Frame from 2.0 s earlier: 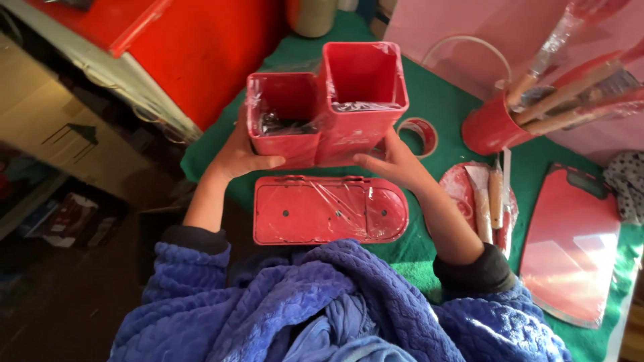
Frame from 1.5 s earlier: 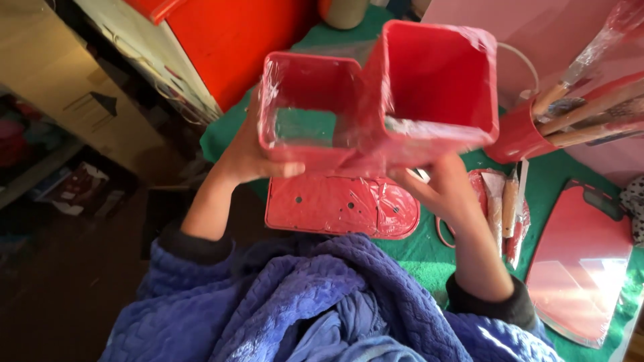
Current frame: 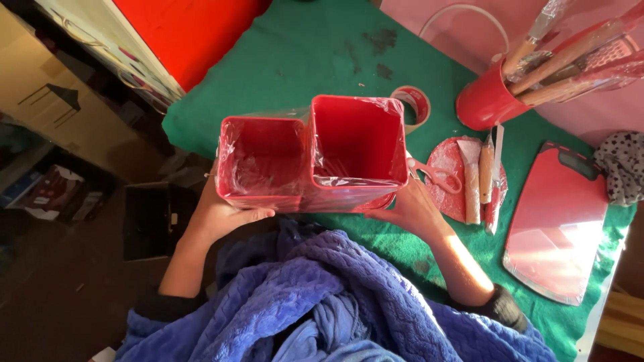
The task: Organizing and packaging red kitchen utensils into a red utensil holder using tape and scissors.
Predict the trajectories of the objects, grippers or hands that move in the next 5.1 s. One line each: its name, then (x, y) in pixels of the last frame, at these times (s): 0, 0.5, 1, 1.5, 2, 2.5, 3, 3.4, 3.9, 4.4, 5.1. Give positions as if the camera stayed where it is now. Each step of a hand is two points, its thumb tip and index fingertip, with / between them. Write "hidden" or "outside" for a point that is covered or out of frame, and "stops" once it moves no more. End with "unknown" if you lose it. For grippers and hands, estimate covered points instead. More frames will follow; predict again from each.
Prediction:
red two-compartment holder: (310, 161) (290, 97) (294, 106) (297, 106) (299, 109) (283, 114) (297, 120) (284, 126) (283, 122) (296, 126) (246, 140)
flat red base tray: (347, 207) (337, 154) (317, 167) (320, 167) (322, 168) (331, 165) stops
left hand: (271, 215)/(235, 142) (254, 160)/(232, 83) (241, 143)/(195, 57) (246, 146)/(195, 54) (249, 148)/(206, 62) (238, 169)/(186, 58) (283, 157)/(242, 55) (279, 188)/(248, 53) (284, 184)/(254, 77) (289, 184)/(257, 77) (237, 176)/outside
right hand: (366, 215)/(369, 171) (347, 169)/(361, 101) (320, 157)/(331, 101) (321, 157)/(333, 105) (321, 161)/(334, 106) (351, 169)/(387, 66) (359, 154)/(363, 68) (329, 164)/(333, 86) (323, 169)/(325, 101) (310, 170)/(335, 104) (322, 192)/outside

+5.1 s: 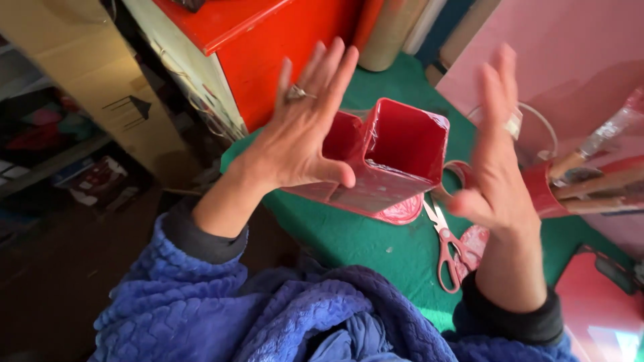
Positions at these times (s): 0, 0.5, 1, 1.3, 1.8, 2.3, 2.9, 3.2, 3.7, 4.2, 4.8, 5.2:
red two-compartment holder: (372, 161) (355, 135) (355, 130) (360, 139) (364, 138) (361, 136) (362, 148) (366, 152) (367, 160) (359, 151) (341, 145) (370, 130)
flat red base tray: (390, 209) (390, 209) (390, 209) (390, 209) (390, 209) (390, 209) (390, 209) (390, 209) (390, 209) (390, 209) (371, 198) (378, 193)
left hand: (358, 188)/(348, 52) (354, 182)/(335, 88) (357, 182)/(339, 86) (360, 183)/(345, 88) (355, 180)/(339, 83) (354, 190)/(339, 86) (339, 179)/(329, 109) (347, 191)/(332, 111) (356, 194)/(364, 150) (337, 180)/(304, 113) (317, 203)/(265, 154) (340, 160)/(313, 94)
right hand: (457, 207)/(495, 67) (333, 133)/(362, 63) (343, 133)/(365, 71) (344, 135)/(370, 68) (350, 151)/(379, 68) (350, 163)/(378, 75) (438, 175)/(457, 100) (398, 179)/(435, 112) (418, 185)/(426, 166) (443, 193)/(467, 130) (371, 216)/(381, 165) (358, 211)/(416, 164)

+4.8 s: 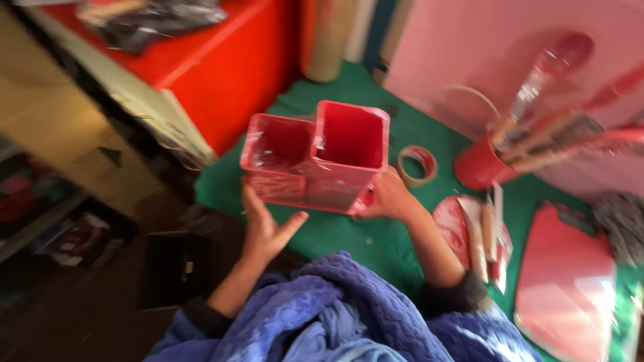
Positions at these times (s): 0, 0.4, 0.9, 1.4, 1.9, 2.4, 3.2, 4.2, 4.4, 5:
red two-compartment holder: (314, 159) (337, 140) (349, 132) stops
flat red base tray: (354, 203) (358, 198) (371, 201) (376, 189) stops
red cylindrical cup: (481, 164) (481, 164) (481, 164) (481, 164) (481, 164) (497, 170) (499, 175) (499, 187) (489, 206) (449, 246)
bunch of red wooden-handled utensils: (558, 121) (558, 121) (558, 121) (558, 121) (558, 121) (577, 122) (561, 127) (573, 126) (558, 129) (478, 169)
left hand: (303, 217)/(245, 181) (314, 173)/(279, 118) (312, 179)/(271, 111) (326, 208)/(296, 154) (351, 235)/(339, 222) (541, 213)/(520, 136) (562, 165)/(554, 113) (562, 182)/(557, 118) (561, 192)/(539, 122) (483, 184)/(482, 194)
right hand: (356, 219)/(355, 170) (343, 218)/(386, 163) (357, 223)/(401, 176) (400, 264)/(423, 223) (516, 181)/(560, 166) (531, 163)/(556, 145) (533, 169)/(553, 140) (541, 181)/(560, 141) (525, 188)/(541, 152) (503, 218)/(492, 203)

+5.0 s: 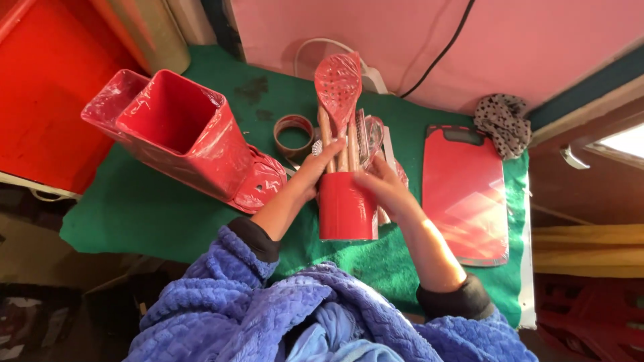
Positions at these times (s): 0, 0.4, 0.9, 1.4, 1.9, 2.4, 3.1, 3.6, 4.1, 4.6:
red cylindrical cup: (347, 206) (346, 210) (347, 199) (338, 205) (335, 211) (337, 216) (345, 219) (366, 232) (369, 244) (379, 266)
bunch of red wooden-handled utensils: (342, 123) (354, 127) (355, 124) (352, 129) (348, 132) (351, 134) (355, 136) (371, 136) stops
left hand: (339, 140)/(350, 147) (348, 159)/(340, 150) (343, 230)/(321, 175) (325, 245)/(316, 172) (321, 243)/(320, 172) (328, 252)/(318, 173) (353, 173)/(350, 148) (376, 166)/(348, 150) (379, 162)/(346, 148) (379, 162)/(346, 148)
right hand: (361, 169)/(358, 154) (354, 190)/(370, 154) (357, 200)/(377, 171) (347, 225)/(372, 182) (329, 237)/(365, 184) (337, 254)/(374, 186) (345, 248)/(369, 190) (364, 261)/(384, 205) (380, 259)/(378, 228) (392, 283)/(389, 256)

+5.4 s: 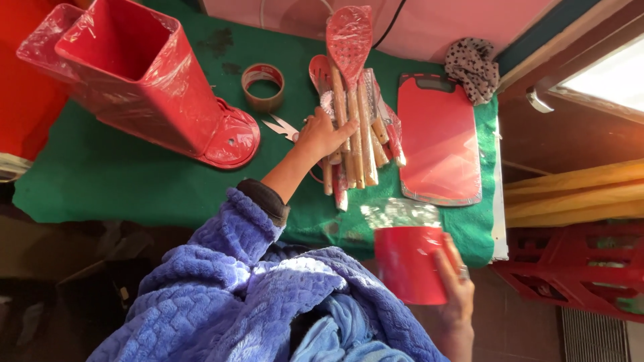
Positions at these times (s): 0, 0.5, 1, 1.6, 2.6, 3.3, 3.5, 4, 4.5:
red cylindrical cup: (411, 264) (378, 215) (303, 204) (229, 205) (212, 177) (226, 174) (222, 172) (233, 176) (215, 179)
bunch of red wooden-handled utensils: (349, 106) (338, 103) (320, 99) stops
left hand: (358, 126)/(323, 114) (334, 137)/(307, 115) (203, 230)/(208, 176) (176, 221)/(167, 209) (183, 210)/(182, 191) (219, 214)/(206, 204) (220, 211)/(205, 208) (221, 209)/(206, 210) (197, 176)/(176, 152)
right hand: (422, 274)/(429, 250) (415, 220)/(429, 190) (330, 190)/(324, 153) (270, 182)/(273, 151) (238, 206)/(239, 189) (240, 211)/(247, 197) (243, 200)/(232, 184) (233, 151)/(235, 143) (220, 167)/(205, 138)

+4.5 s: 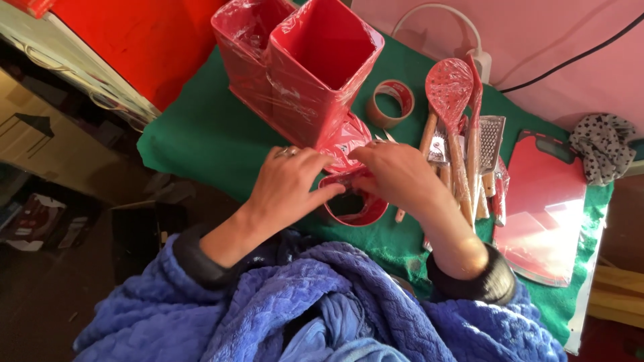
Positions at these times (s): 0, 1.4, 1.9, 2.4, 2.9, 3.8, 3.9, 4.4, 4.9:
red two-compartment holder: (296, 62) (296, 62) (296, 62) (299, 86) (297, 92) (272, 116) stops
flat red base tray: (342, 141) (342, 141) (342, 141) (335, 160) (335, 162) (307, 187) stops
red cylindrical cup: (353, 199) (341, 203) (379, 217) (394, 215) (391, 203) (364, 126) (362, 129) (388, 196) (370, 192)
left hand: (344, 194)/(332, 165) (312, 179)/(294, 91) (200, 47)/(200, 13) (212, 6)/(270, 25) (218, 16)/(275, 39) (184, 199)/(141, 88) (232, 220)/(195, 102) (359, 233)/(355, 170) (349, 222)/(354, 201)
right hand: (356, 187)/(352, 156) (352, 239)/(336, 168) (373, 256)/(408, 184) (382, 239)/(438, 198) (385, 218)/(438, 185) (344, 120)/(394, 82) (345, 121)/(392, 83) (407, 228)/(374, 166) (357, 234)/(381, 143)

